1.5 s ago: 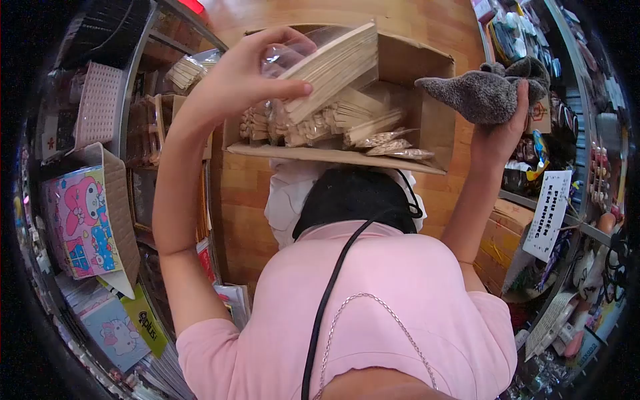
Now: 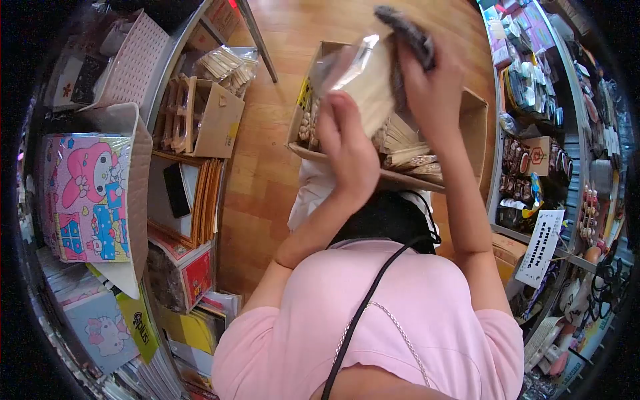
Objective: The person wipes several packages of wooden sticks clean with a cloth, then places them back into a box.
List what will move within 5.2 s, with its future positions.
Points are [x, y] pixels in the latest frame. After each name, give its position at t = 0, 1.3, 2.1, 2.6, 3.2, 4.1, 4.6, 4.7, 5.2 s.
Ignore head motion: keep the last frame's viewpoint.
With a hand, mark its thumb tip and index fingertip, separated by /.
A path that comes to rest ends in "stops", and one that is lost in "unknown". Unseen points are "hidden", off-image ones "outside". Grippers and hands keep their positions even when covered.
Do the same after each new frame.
clear plastic package of wooden sticks: [358, 82] [332, 55] [331, 54] [332, 54] [323, 43] [329, 60] [328, 58] [341, 39] [314, 49]
gray cleaning cloth: [408, 42] [367, 31] [356, 43] [378, 33] [313, 91] [346, 41] [347, 37] [316, 74] [345, 50]
left hand: [322, 93]/[334, 75] [288, 67]/[311, 55] [283, 70]/[301, 57] [278, 72]/[289, 60] [267, 73]/[287, 61] [293, 73]/[305, 64] [293, 73]/[315, 64] [287, 70]/[314, 58] [264, 71]/[283, 57]
right hand: [398, 53]/[400, 28] [362, 55]/[354, 19] [362, 70]/[343, 36] [378, 64]/[361, 27] [342, 106]/[313, 76] [354, 63]/[333, 30] [359, 58]/[337, 25] [341, 83]/[310, 53] [351, 73]/[330, 35]

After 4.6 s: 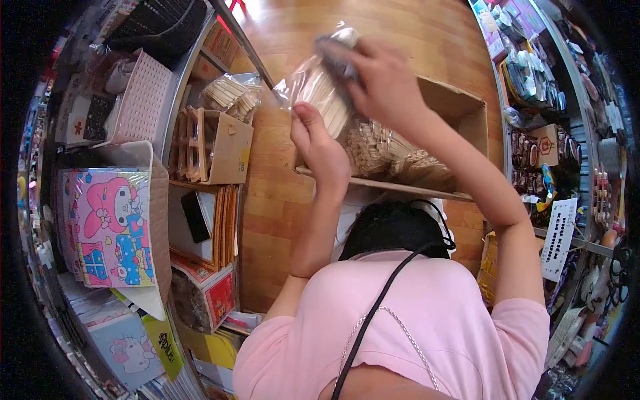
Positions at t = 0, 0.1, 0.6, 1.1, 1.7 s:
clear plastic package of wooden sticks: [322, 85] [331, 65] [307, 78] [314, 78] [325, 64]
gray cleaning cloth: [337, 62] [313, 102] [337, 75] [344, 69] [318, 112]
left hand: [291, 104]/[311, 91] [285, 102]/[310, 86] [264, 106]/[280, 88] [268, 103]/[283, 80] [272, 100]/[288, 77]
right hand: [351, 80]/[326, 51] [338, 107]/[304, 83] [346, 96]/[320, 63] [348, 89]/[328, 55] [341, 120]/[312, 86]

